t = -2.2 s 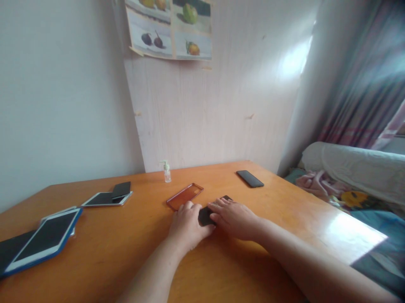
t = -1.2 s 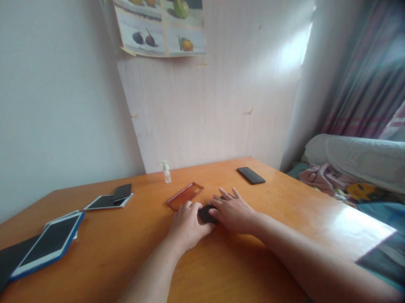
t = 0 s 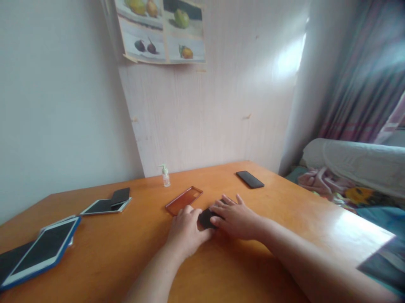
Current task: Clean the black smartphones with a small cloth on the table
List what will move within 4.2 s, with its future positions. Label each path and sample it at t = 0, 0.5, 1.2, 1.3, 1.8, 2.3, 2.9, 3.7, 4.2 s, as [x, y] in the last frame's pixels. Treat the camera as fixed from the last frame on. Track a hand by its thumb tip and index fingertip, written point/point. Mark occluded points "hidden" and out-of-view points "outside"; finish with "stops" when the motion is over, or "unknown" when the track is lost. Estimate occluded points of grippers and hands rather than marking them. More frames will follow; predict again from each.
left hand: [211, 230]/[204, 218] [213, 231]/[204, 217] [214, 232]/[205, 216] [214, 232]/[205, 216] [214, 232]/[205, 216] [214, 232]/[204, 217] [215, 232]/[205, 217] [213, 232]/[203, 221] [210, 230]/[200, 204]
right hand: [213, 219]/[210, 210] [214, 229]/[210, 215] [222, 227]/[221, 207] [221, 234]/[219, 210] [225, 251]/[217, 217] [225, 243]/[220, 218] [228, 219]/[233, 212] [210, 231]/[202, 223] [208, 226]/[201, 221]

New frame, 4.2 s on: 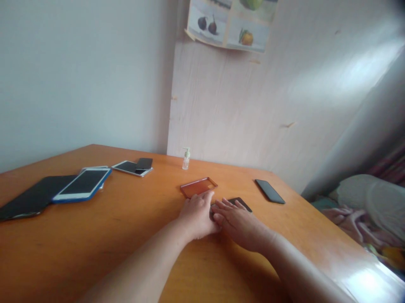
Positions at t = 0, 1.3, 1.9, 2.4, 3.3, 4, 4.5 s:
left hand: [218, 223]/[214, 195] [225, 225]/[215, 212] stops
right hand: [219, 218]/[211, 211] [229, 216]/[222, 212] [232, 215]/[228, 209] [236, 217]/[232, 209] [242, 217]/[238, 208] [244, 212]/[240, 205] [244, 208]/[240, 203]

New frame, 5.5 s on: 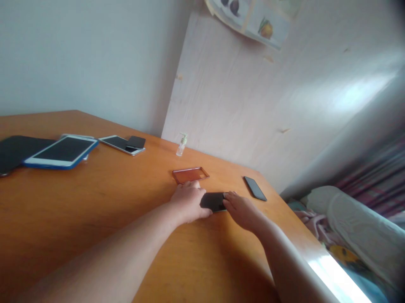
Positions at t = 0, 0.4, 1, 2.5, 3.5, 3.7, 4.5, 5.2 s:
small cleaning cloth: hidden hidden hidden hidden [208, 205] [212, 206] [207, 208] [217, 204]
left hand: [212, 214]/[204, 200] [212, 214]/[203, 200] [212, 214]/[203, 199] [206, 211]/[204, 184] [206, 213]/[206, 192] [205, 212]/[206, 193] [208, 211]/[205, 197] [212, 213]/[204, 197]
right hand: [226, 202]/[223, 200] [218, 203]/[217, 203] [217, 212]/[213, 204] [213, 208]/[203, 201] [222, 220]/[208, 202] [225, 225]/[212, 206] [221, 224]/[210, 207] [222, 204]/[219, 208]

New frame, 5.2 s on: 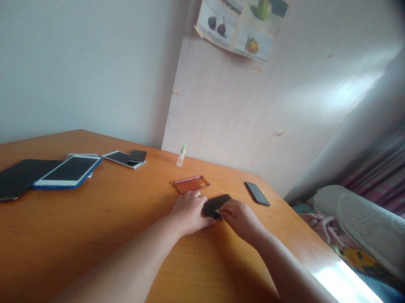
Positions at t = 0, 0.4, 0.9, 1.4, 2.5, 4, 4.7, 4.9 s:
small cleaning cloth: [219, 212] [226, 213] [224, 210] [222, 220] [232, 217] [231, 208] hidden hidden
right hand: [224, 212]/[222, 217] [226, 207]/[225, 206] [228, 211]/[223, 213] [228, 217]/[223, 218] [234, 219]/[231, 213] [234, 209]/[231, 215] [223, 221]/[218, 210] [228, 215]/[226, 206]

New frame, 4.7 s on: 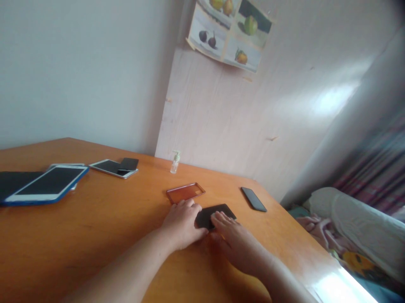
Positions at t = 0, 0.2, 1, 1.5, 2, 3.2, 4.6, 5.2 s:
black smartphone: [215, 216] [212, 216] [212, 216] [212, 217] [210, 217] [211, 216] [213, 225] [207, 218]
left hand: [206, 231]/[202, 215] [206, 230]/[202, 215] [206, 230]/[202, 215] [204, 229]/[202, 204] [205, 230]/[200, 196] [204, 230]/[201, 204] [196, 221]/[195, 215] [210, 230]/[205, 204]
right hand: [218, 231]/[213, 219] [224, 224]/[222, 214] [222, 221]/[216, 211] [221, 214]/[217, 207] [211, 213]/[206, 206] [219, 218]/[211, 212] unknown

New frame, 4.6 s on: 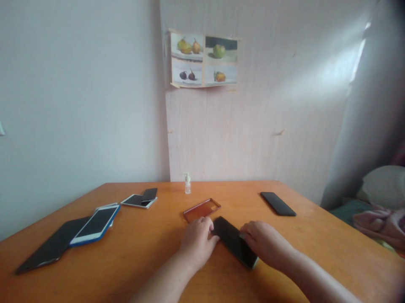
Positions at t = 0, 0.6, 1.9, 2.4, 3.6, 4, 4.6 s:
black smartphone: [234, 242] [225, 235] [228, 231] [227, 233] [233, 230] [233, 230] [226, 234]
left hand: [215, 239]/[213, 233] [229, 248]/[220, 219] [222, 247]/[214, 218] [220, 249]/[213, 217] [221, 249]/[210, 210] [221, 248]/[213, 216] [223, 251]/[217, 225]

